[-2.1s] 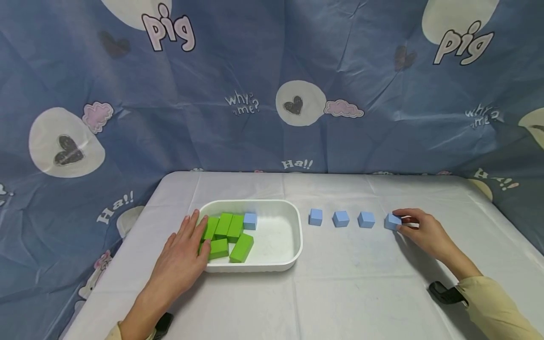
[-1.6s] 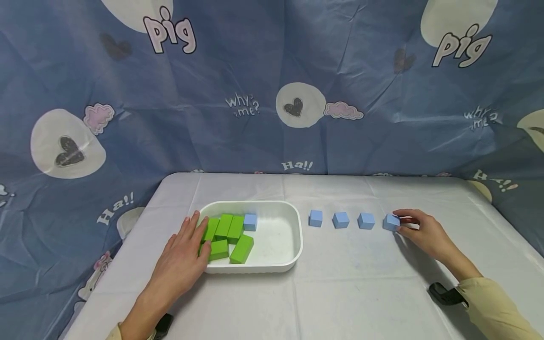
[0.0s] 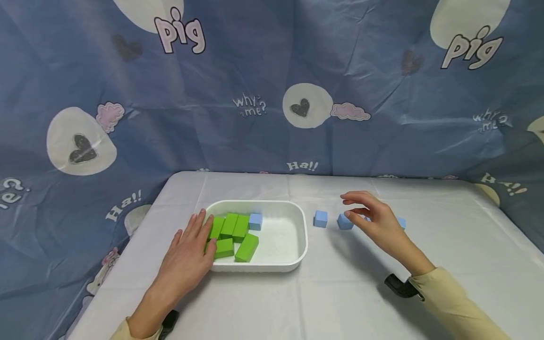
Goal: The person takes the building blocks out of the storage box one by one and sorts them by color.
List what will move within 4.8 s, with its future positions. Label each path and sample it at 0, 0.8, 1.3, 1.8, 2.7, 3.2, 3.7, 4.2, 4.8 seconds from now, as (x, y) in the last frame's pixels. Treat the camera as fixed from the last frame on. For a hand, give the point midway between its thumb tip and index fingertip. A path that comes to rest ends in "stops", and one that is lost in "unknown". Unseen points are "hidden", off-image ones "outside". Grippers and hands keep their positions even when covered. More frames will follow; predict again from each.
light blue cube block: (255, 221) (255, 221) (255, 221) (255, 221) (257, 228) (255, 227) (254, 221) (254, 216) (270, 216)
right hand: (338, 207) (293, 211) (264, 221) (254, 218) (255, 228) (252, 226) (252, 219) (251, 216) (267, 215)

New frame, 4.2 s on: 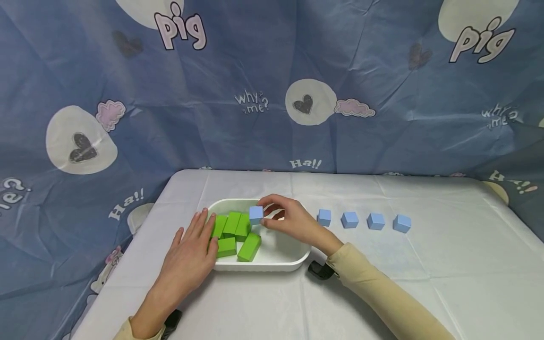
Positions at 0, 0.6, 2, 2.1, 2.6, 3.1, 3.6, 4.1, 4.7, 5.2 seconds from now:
light blue cube block: (256, 214) (273, 214) (336, 205) (341, 203) (362, 201) (385, 204) (405, 208) (422, 214) (428, 223) (428, 223)
right hand: (254, 214) (269, 214) (333, 205) (338, 204) (359, 203) (382, 205) (402, 209) (421, 215) (426, 222) (426, 222)

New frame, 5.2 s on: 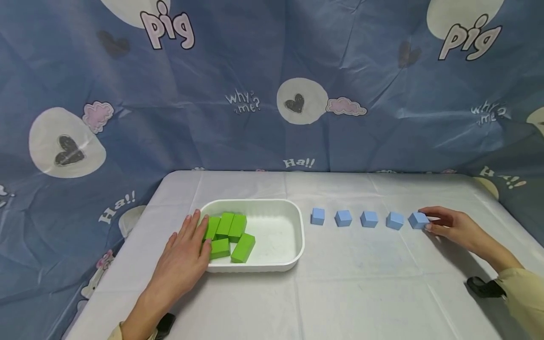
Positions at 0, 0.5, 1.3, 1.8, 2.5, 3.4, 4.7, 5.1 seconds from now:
right hand: (418, 219) (425, 216) (393, 207) (361, 203) (304, 211) (249, 237) (243, 248) (240, 241)

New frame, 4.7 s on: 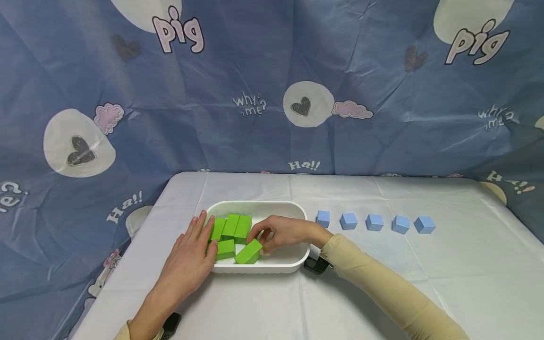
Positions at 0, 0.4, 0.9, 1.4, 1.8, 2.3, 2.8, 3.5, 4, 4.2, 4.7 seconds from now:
green rectangular block: (248, 251) (244, 245) (245, 231) (271, 218) (298, 211) (326, 222) (331, 245) (326, 252) (324, 253) (324, 253) (317, 256)
right hand: (249, 249) (246, 242) (248, 227) (274, 217) (301, 213) (329, 224) (332, 245) (329, 255) (328, 256) (329, 254) (323, 231)

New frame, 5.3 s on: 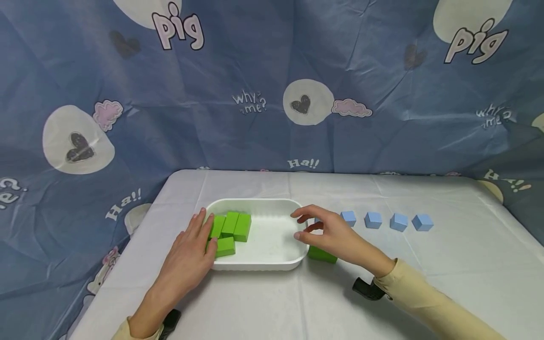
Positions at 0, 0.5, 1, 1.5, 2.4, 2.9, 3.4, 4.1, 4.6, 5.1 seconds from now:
green rectangular block: (242, 227) (242, 227) (242, 227) (243, 228) (246, 238) (245, 233) (252, 228) (279, 218) (311, 219) (338, 227)
right hand: (287, 228) (261, 231) (247, 226) (245, 223) (248, 236) (248, 232) (254, 228) (281, 219) (312, 221) (338, 230)

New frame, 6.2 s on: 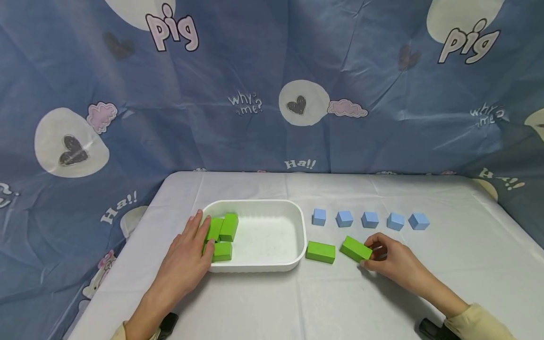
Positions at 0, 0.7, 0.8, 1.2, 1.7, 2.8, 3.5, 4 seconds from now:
right hand: (355, 255) (361, 253) (362, 249) (351, 233) (321, 223) (267, 221) (240, 221) (241, 215)

